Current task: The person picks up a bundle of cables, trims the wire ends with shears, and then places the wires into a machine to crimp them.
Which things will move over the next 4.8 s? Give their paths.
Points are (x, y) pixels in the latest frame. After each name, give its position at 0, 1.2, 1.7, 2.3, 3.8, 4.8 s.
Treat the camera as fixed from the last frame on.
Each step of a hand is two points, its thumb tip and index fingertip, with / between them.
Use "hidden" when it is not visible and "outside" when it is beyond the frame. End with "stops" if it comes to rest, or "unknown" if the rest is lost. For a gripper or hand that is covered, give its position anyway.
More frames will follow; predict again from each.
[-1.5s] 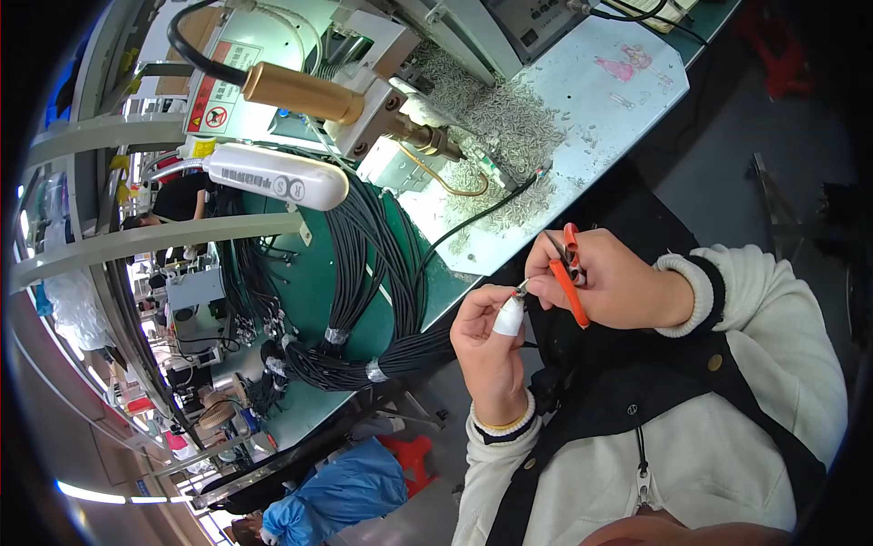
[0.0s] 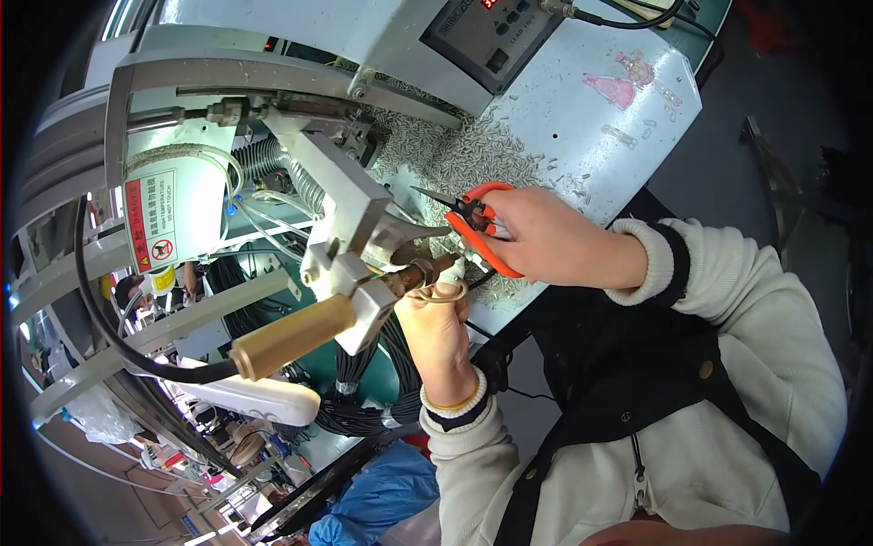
orange-handled shears: (475, 218) (626, 258) (602, 298) (594, 307) (568, 341) (451, 444)
taped bundle of black cables: (396, 414) (391, 419) (392, 419) (397, 429) (387, 380) (380, 479)
left hand: (451, 269)/(449, 258) (425, 354)/(387, 347) (420, 335)/(391, 329) (402, 347)/(392, 334) (330, 411)/(333, 400) (376, 499)/(360, 485)
right hand: (467, 241)/(474, 221) (587, 261)/(602, 273) (572, 307)/(585, 313) (567, 320)/(581, 325) (552, 355)/(569, 355) (457, 457)/(434, 446)

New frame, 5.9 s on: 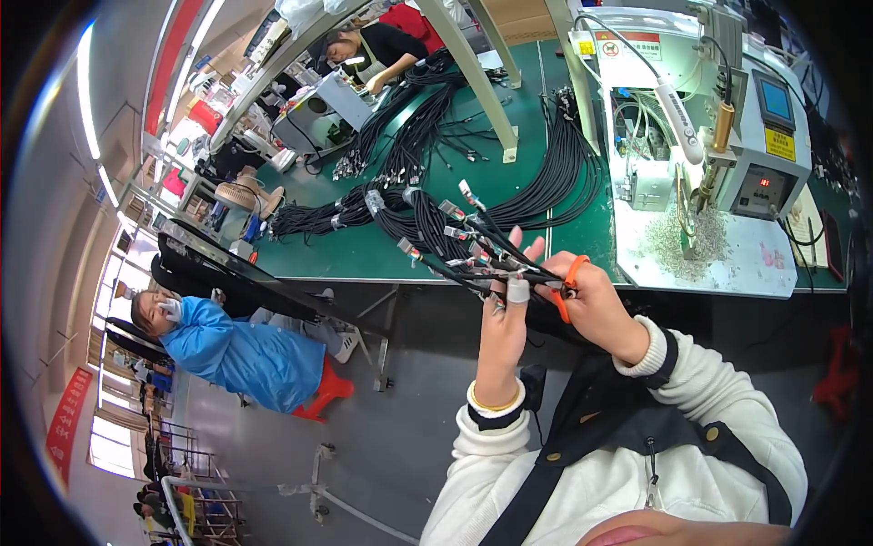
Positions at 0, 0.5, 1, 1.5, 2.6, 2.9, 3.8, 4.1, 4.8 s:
orange-handled shears: (566, 287) (568, 288) (575, 280) (567, 285) (615, 285) (574, 296) (617, 292) (613, 294) (585, 301)
taped bundle of black cables: (505, 280) (503, 279) (507, 281) (504, 282) (517, 289) (507, 283) (508, 291) (515, 298) (509, 286)
left hand: (518, 270)/(525, 241) (540, 278)/(534, 254) (511, 272)/(499, 244) (525, 274)/(496, 238) (517, 272)/(521, 258) (523, 266)/(518, 238) (466, 271)/(487, 260) (485, 276)/(507, 273) (558, 289)/(554, 269)
right hand: (545, 289)/(542, 279) (546, 297)/(540, 282) (548, 281)/(549, 272) (543, 293)/(546, 280) (557, 279)/(554, 262) (546, 302)/(540, 281) (581, 284)/(575, 278) (576, 284)/(571, 275) (568, 298)/(560, 280)

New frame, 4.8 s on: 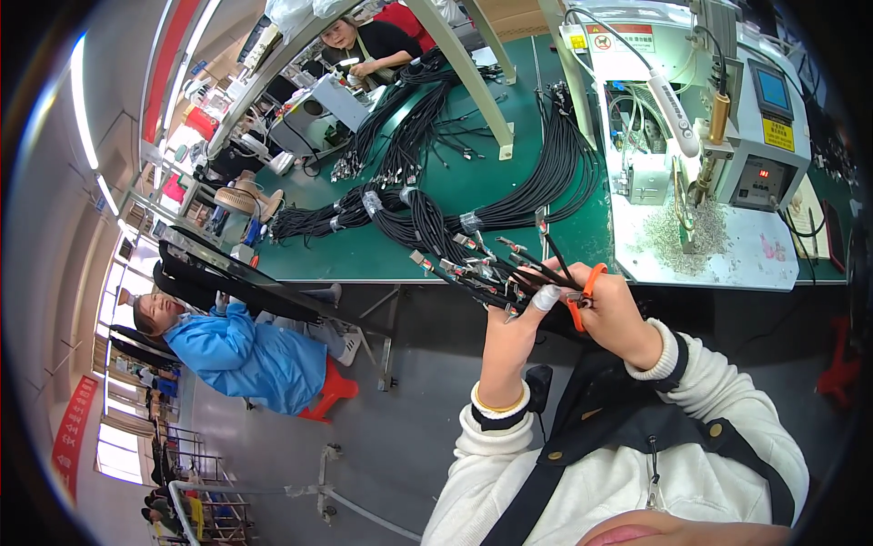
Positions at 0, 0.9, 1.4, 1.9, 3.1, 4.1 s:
orange-handled shears: (582, 298) (592, 282) (596, 288) (581, 311) (619, 300) (622, 273)
left hand: (554, 286)/(549, 266) (538, 268)/(543, 252) (546, 274)/(549, 251) (557, 284)/(561, 257) (581, 288)/(573, 263) (594, 290)/(590, 261)
right hand: (565, 295)/(556, 277) (567, 282)/(565, 275) (568, 283)/(565, 281) (556, 317)/(561, 315) (575, 278)/(571, 258) (587, 283)/(585, 203)

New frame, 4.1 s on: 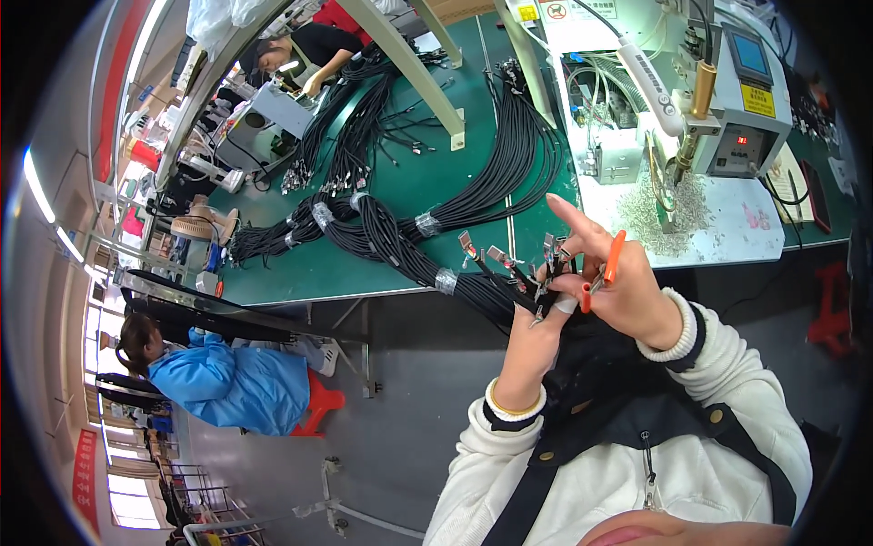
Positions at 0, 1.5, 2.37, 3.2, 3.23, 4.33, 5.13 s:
orange-handled shears: (602, 276) (711, 338) (624, 333) (551, 346) (552, 343) (580, 345) (579, 320)
taped bundle of black cables: (484, 292) (485, 298) (496, 312) (447, 302) (449, 300) (458, 249) (466, 210)
left hand: (571, 292)/(563, 260) (641, 299)/(639, 281) (619, 311)/(613, 292) (495, 333)/(506, 300) (485, 330)/(493, 296) (420, 117)/(418, 126) (408, 162)/(410, 148)
right hand: (562, 288)/(552, 203) (667, 318)/(648, 296) (597, 348)/(580, 302) (535, 372)/(539, 355) (536, 371)/(543, 355) (556, 376)/(574, 349) (543, 345)/(560, 323)

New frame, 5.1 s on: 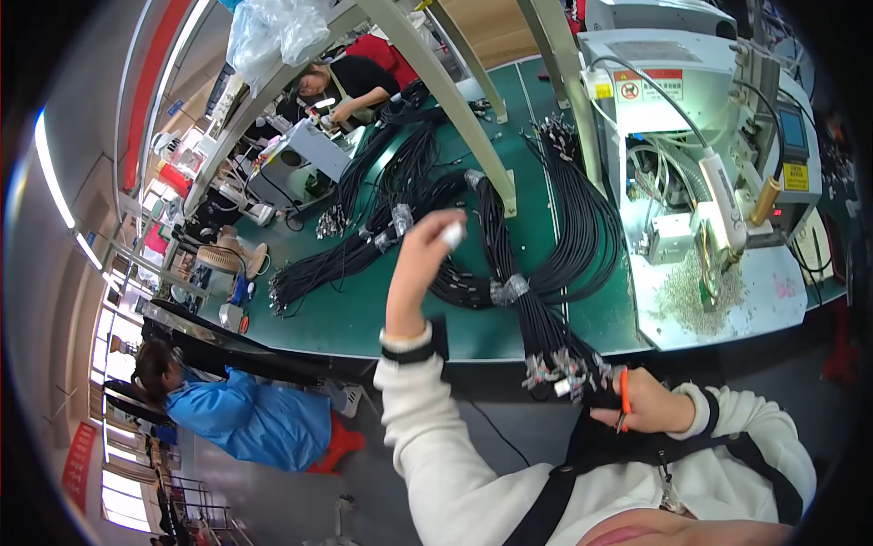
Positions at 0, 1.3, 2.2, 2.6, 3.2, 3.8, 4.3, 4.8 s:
orange-handled shears: (623, 401) (614, 400) (617, 419) (593, 419) (598, 414) (611, 395) (619, 394) (640, 399)
taped bundle of black cables: (521, 293) (546, 343) (525, 353) (522, 348) (525, 345) (535, 344) (539, 346) (541, 354)
left hand: (459, 237)/(460, 220) (608, 393)/(609, 349) (532, 429)/(540, 400) (541, 433)/(555, 402) (566, 420)/(563, 364) (519, 408)/(529, 375) (576, 397)/(574, 376) (532, 396)/(531, 377)
right hand: (590, 425)/(605, 403) (592, 411)/(585, 393) (581, 432)/(574, 419) (563, 430)/(559, 419) (573, 426)/(569, 407) (580, 400)/(573, 388) (577, 407)/(578, 392) (601, 391)/(599, 379)

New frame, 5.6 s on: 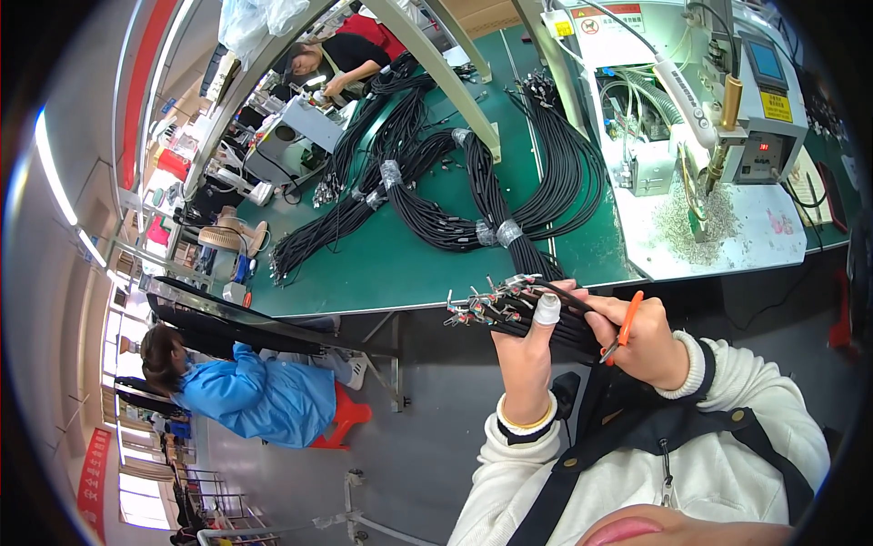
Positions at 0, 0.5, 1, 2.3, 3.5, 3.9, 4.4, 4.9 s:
orange-handled shears: (623, 330) (613, 329) (641, 348) (616, 339) (676, 352) (647, 362) (680, 350) (738, 344)
taped bundle of black cables: (524, 254) (525, 248) (519, 290) (510, 261) (515, 276) (514, 277) (517, 288) (524, 291)
left hand: (559, 298)/(557, 277) (575, 313)/(568, 280) (381, 357)/(398, 337) (584, 305)/(583, 290) (663, 343)/(665, 321) (653, 347)/(649, 321) (662, 353)/(658, 331) (701, 344)/(704, 328)
right hand: (590, 320)/(581, 298) (582, 333)/(581, 316) (612, 352)/(612, 347) (606, 334)/(605, 326) (640, 356)/(628, 328) (624, 372)/(607, 333) (638, 379)/(632, 322) (693, 358)/(687, 319)

